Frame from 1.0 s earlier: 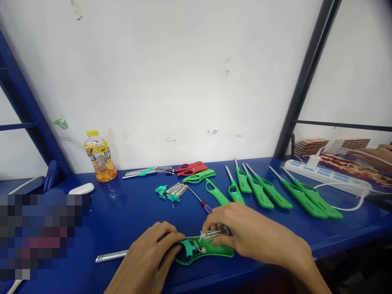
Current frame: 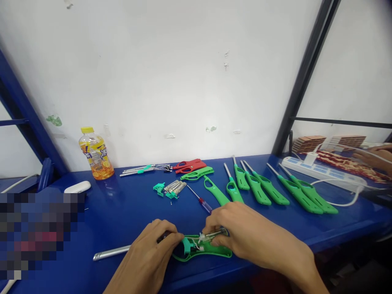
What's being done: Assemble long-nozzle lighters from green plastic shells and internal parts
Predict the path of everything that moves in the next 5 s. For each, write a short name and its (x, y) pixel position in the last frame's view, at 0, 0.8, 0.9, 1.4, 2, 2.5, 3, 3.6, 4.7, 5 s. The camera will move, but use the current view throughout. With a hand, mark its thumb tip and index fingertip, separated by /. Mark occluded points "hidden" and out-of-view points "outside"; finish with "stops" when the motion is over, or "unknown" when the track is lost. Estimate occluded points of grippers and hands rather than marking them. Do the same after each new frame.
green plastic shell half: (214, 191) (214, 191) (214, 191) (214, 191) (214, 189) (214, 187) (213, 190) (211, 192) (195, 183) (176, 198)
assembled green long-nozzle lighter: (233, 190) (233, 190) (233, 190) (233, 190) (233, 190) (232, 180) (232, 181) (234, 193) stops
left hand: (172, 234)/(185, 242) (183, 254)/(190, 241) (183, 255)/(191, 242) (184, 253)/(198, 240) (185, 253)/(196, 239) (179, 255)/(194, 228) (180, 253)/(193, 225) (181, 254)/(192, 228) (153, 239)/(163, 248) (155, 240)/(164, 251)
right hand: (215, 245)/(210, 245) (213, 244)/(207, 252) (213, 245)/(205, 250) (211, 247)/(205, 251) (220, 196)/(215, 191) (219, 196)/(213, 185) (225, 194)/(213, 188) (225, 197)/(210, 186) (194, 191)/(190, 175) (179, 207)/(171, 190)

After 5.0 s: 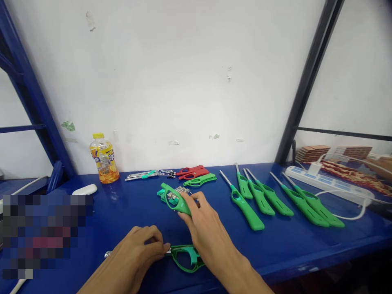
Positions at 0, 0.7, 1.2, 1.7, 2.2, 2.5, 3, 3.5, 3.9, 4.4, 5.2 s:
green long-nozzle lighter body with internal parts: (186, 254) (183, 255) (189, 256) (189, 255) (192, 259) (192, 260) (192, 260) (191, 260) stops
green plastic shell half: (181, 204) (177, 212) (207, 226) (217, 218) (190, 224) (188, 225) (184, 229) (184, 229) (199, 233) (201, 249) (202, 254)
left hand: (159, 246)/(166, 258) (164, 241)/(168, 253) (167, 246)/(170, 227) (171, 248)/(179, 227) (183, 251)/(197, 247) (183, 251)/(197, 248) (181, 251)/(195, 248) (174, 247)/(188, 248) (156, 236)/(165, 215) (163, 246)/(181, 244) (162, 248)/(182, 247)
right hand: (183, 213)/(176, 195) (180, 218)/(174, 202) (210, 234)/(202, 222) (219, 230)/(212, 215) (192, 236)/(188, 228) (188, 234)/(183, 234) (188, 240)/(186, 244) (185, 240)/(182, 229) (198, 246)/(197, 228) (203, 269)/(203, 253) (219, 269)/(206, 253)

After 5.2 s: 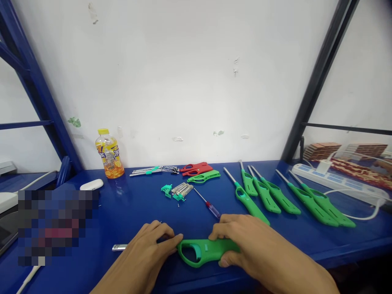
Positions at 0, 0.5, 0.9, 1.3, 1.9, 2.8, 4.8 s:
green long-nozzle lighter body with internal parts: (194, 252) (194, 252) (195, 250) (199, 247) (198, 251) (235, 183) (363, 192)
green plastic shell half: (207, 249) (208, 250) (209, 250) (216, 243) (216, 246) (251, 191) (382, 197)
left hand: (166, 242)/(187, 242) (160, 243)/(171, 225) (165, 235)/(173, 238) (174, 247)/(184, 231) unknown
right hand: (223, 264)/(210, 248) (223, 267)/(212, 246) (225, 270)/(221, 249) (228, 263)/(214, 245) (222, 273)/(211, 264) (239, 199)/(254, 193) (371, 186)/(371, 194)

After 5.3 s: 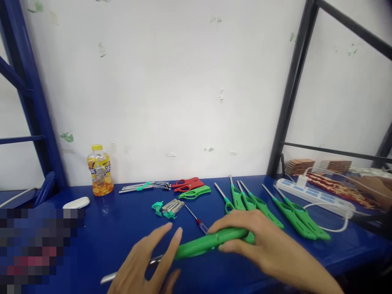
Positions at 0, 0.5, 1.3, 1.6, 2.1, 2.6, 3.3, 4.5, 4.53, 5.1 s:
green long-nozzle lighter body with internal parts: (196, 247) (182, 266) (205, 263) (213, 262) (213, 262) (213, 262) (213, 262) (213, 262) (213, 262) (166, 273)
screwdriver with red and purple handle: (198, 221) (198, 223) (214, 219) (216, 213) (221, 209) (249, 202) (246, 203) (243, 206) (243, 206) (230, 228)
small metal screw: (149, 245) (149, 245) (149, 245) (149, 245) hidden hidden (219, 236) (219, 239) (219, 239) hidden
right hand: (218, 243)/(210, 232) (202, 225)/(203, 225) (216, 226)/(208, 225) (211, 207)/(209, 209) (219, 200)/(215, 200) (255, 188)/(252, 178) (253, 189)/(251, 180) (244, 192)/(245, 182) (243, 192)/(243, 183) (225, 220)/(224, 219)

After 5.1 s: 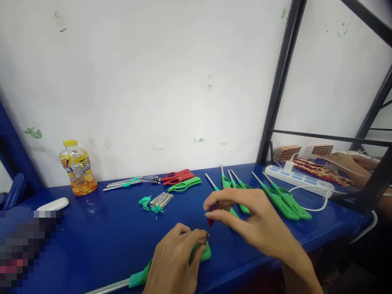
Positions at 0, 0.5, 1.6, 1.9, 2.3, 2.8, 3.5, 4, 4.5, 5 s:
green long-nozzle lighter body with internal parts: (149, 270) (151, 268) (153, 267) (153, 268) (148, 271) (166, 248) stops
screwdriver with red and purple handle: (211, 220) (209, 222) (208, 219) (208, 215) (207, 215) (191, 209) (187, 211) stops
left hand: (195, 240)/(208, 241) (197, 241)/(209, 239) (197, 239)/(209, 227) (195, 240)/(208, 223) (197, 251)/(201, 239) (174, 252)/(187, 237) (173, 253)/(187, 239) (173, 253)/(187, 238) stops
right hand: (207, 212)/(205, 212) (201, 218)/(199, 218) (202, 213)/(202, 210) (200, 207)/(202, 203) (198, 204)/(208, 207) (185, 200)/(186, 196) (184, 206)/(174, 196) (188, 200)/(173, 192) (185, 203)/(178, 197) (187, 201)/(175, 196)

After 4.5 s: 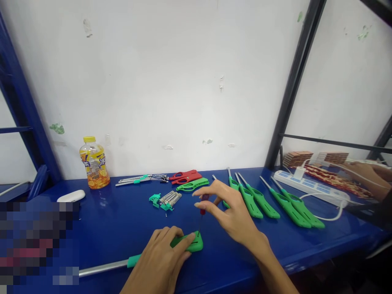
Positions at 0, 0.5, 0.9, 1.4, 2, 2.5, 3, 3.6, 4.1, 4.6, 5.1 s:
green long-nozzle lighter body with internal parts: (175, 244) (175, 244) (175, 244) (180, 246) (175, 245) (175, 245) (175, 245) (176, 250) (173, 252) (189, 221) (194, 232)
left hand: (182, 249)/(196, 237) (184, 247)/(197, 238) (183, 249)/(197, 239) (185, 250)/(190, 247) (185, 250)/(194, 242) (186, 248)/(195, 240) (184, 249)/(194, 238) (189, 256)/(193, 238) (188, 258)/(194, 240) unknown
right hand: (198, 201)/(191, 196) (200, 200)/(189, 194) (201, 200)/(188, 189) (197, 206)/(191, 198) (200, 202)/(189, 192) (198, 205)/(190, 198) (197, 204)/(197, 202) (206, 220)/(201, 216) (193, 236)/(186, 216) (218, 227)/(197, 215) (223, 261)/(196, 246)

